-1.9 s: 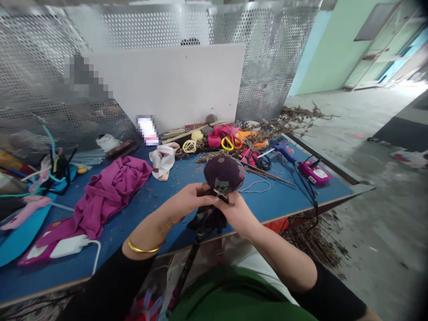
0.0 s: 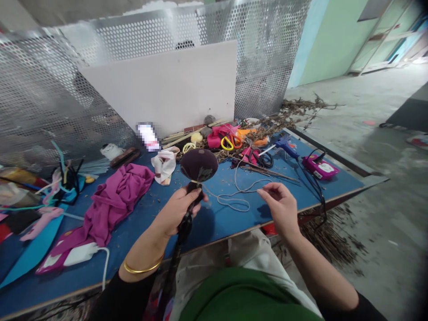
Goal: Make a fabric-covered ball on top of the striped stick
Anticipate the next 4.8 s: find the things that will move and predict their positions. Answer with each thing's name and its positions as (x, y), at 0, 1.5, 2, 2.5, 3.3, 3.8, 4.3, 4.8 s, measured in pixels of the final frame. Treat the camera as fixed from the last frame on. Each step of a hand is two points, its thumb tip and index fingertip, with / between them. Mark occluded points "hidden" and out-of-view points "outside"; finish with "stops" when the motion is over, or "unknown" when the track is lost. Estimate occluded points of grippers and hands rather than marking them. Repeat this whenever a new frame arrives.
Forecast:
striped stick with dark fabric-covered ball: (199, 167) (215, 186) (220, 193) (217, 203) (210, 198) (216, 212) (222, 207) (216, 201)
thin white string: (237, 198) (240, 194) (244, 192) (256, 185) (224, 210) (229, 201) (257, 191) (230, 205)
left hand: (205, 190)/(204, 195) (214, 203)/(215, 213) (208, 212)/(208, 210) (201, 228)/(209, 221) (199, 219)/(203, 214) (202, 232)/(202, 230) (202, 233)/(206, 225) (207, 222)/(213, 221)
right hand: (259, 190)/(265, 189) (219, 213)/(221, 219) (254, 189)/(250, 195) (228, 196)/(236, 210) (235, 235)/(238, 257) (235, 189)/(243, 207) (219, 199)/(230, 211) (236, 220)/(241, 246)

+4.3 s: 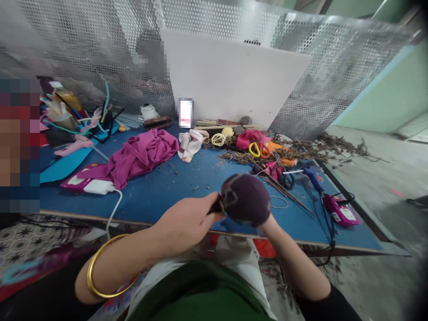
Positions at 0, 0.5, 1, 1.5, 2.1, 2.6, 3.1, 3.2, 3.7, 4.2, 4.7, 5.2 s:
striped stick with dark fabric-covered ball: (245, 200) (236, 193) (235, 194) (232, 202) (229, 181) (234, 188) (240, 194) (240, 195) (237, 198) (237, 192) (235, 194) (238, 204)
thin white string: (278, 202) (257, 201) (261, 210) (256, 201) (255, 203) (263, 207) (266, 208) (266, 209) (259, 196) (259, 192) (264, 205) (259, 197)
left hand: (221, 213)/(222, 209) (223, 207)/(226, 210) (220, 208)/(221, 207) (217, 212)/(214, 209) (217, 196)/(218, 192) (223, 203)/(222, 206) (227, 209)/(228, 210) (226, 210)/(227, 209) (225, 210)/(225, 210) (231, 210)/(226, 209) (224, 204)/(220, 212) (222, 211)/(219, 214)
right hand: (239, 193)/(243, 208) (265, 215)/(259, 240) (254, 230)/(250, 253) (265, 197)/(268, 217) (241, 215)/(244, 233) (250, 219)/(249, 241) (256, 215)/(253, 238) (254, 218)/(250, 244) (257, 214)/(251, 238) (258, 207)/(255, 231) (253, 217)/(248, 238) (258, 192)/(263, 208)

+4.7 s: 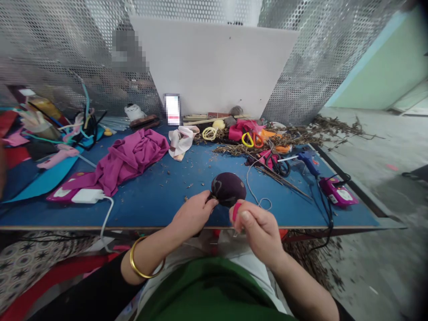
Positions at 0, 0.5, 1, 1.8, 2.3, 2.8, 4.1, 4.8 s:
striped stick with dark fabric-covered ball: (228, 189) (232, 199) (227, 179) (230, 184) (227, 192) (226, 180) (230, 187) (236, 205)
thin white string: (255, 198) (249, 190) (246, 216) (257, 199) (244, 192) (246, 213) (257, 199) (232, 187)
left hand: (217, 200)/(215, 208) (215, 208)/(214, 210) (212, 193)/(210, 201) (223, 200)/(218, 205) (216, 204)/(218, 203) (215, 195)/(216, 197) (218, 202)/(219, 204) (215, 214)/(213, 216)
right hand: (244, 211)/(241, 233) (248, 185)/(255, 200) (236, 195)/(241, 208) (238, 211)/(242, 235) (249, 192)/(251, 209) (231, 189)/(239, 202) (236, 206)/(236, 231) (235, 172)/(240, 184)

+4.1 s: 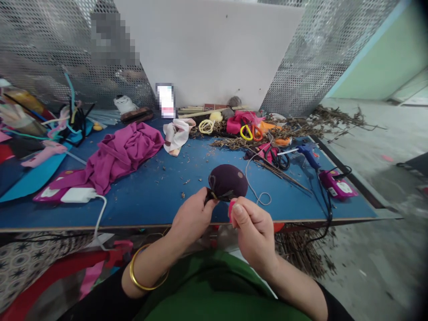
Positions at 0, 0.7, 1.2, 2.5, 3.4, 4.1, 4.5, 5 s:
striped stick with dark fabric-covered ball: (227, 183) (234, 202) (213, 167) (220, 183) (225, 177) (221, 182) (243, 208) (209, 157)
thin white string: (256, 196) (229, 184) (229, 201) (246, 188) (249, 189) (249, 191) (229, 186) (228, 185)
left hand: (215, 199)/(217, 200) (212, 211)/(210, 213) (205, 185)/(208, 187) (202, 196)/(203, 197) (212, 195)/(219, 195) (206, 197)/(207, 200) (216, 213)/(217, 215) (209, 177)/(200, 182)
right hand: (234, 205)/(235, 230) (233, 168)/(238, 180) (238, 209)/(238, 221) (261, 182)/(259, 200) (239, 201)/(237, 222) (227, 206)/(229, 226) (229, 169)/(235, 181) (240, 186)/(234, 202)

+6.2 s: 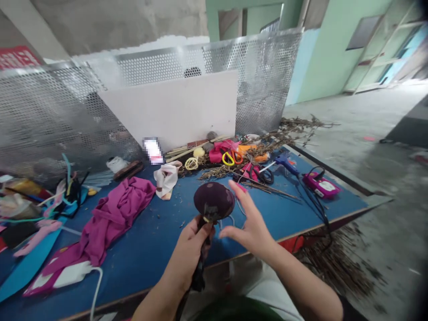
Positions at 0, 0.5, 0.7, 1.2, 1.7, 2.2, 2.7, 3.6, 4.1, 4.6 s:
striped stick with dark fabric-covered ball: (214, 202) (222, 209) (226, 211) (234, 210) (236, 212) (237, 212) (231, 215) (217, 197) (209, 188) (210, 192)
left hand: (216, 222)/(213, 225) (223, 228)/(225, 217) (221, 231)/(224, 218) (209, 238)/(217, 223) (213, 238)/(220, 225) (217, 239)/(223, 224) (217, 241)/(223, 227) (214, 220)/(214, 220) (203, 205)/(206, 217) (203, 204)/(205, 222)
right hand: (223, 224)/(233, 185) (217, 230)/(233, 189) (218, 228)/(235, 192) (225, 224)/(240, 184) (224, 225)/(238, 187) (228, 214)/(239, 186) (225, 216)/(220, 199) (247, 174)/(225, 180) (205, 198)/(216, 177) (201, 209)/(215, 183)

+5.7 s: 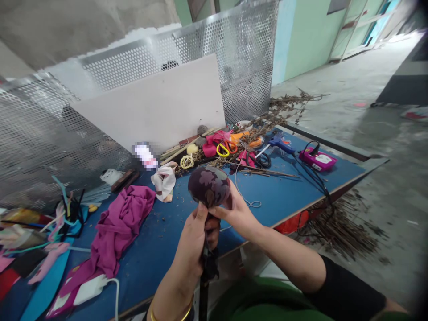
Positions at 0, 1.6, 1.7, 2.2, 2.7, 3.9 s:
striped stick with dark fabric-covered ball: (209, 186) (212, 210) (215, 208) (237, 220) (248, 233) (252, 233)
left hand: (206, 199)/(209, 216) (217, 225)/(216, 216) (214, 226)/(215, 213) (224, 242)/(229, 227) (237, 249)/(239, 239) (238, 248)/(239, 253)
right hand: (210, 208)/(216, 174) (208, 207)/(200, 189) (203, 233)/(197, 184) (235, 283)/(205, 201) (239, 280)/(204, 234) (249, 259)/(239, 203)

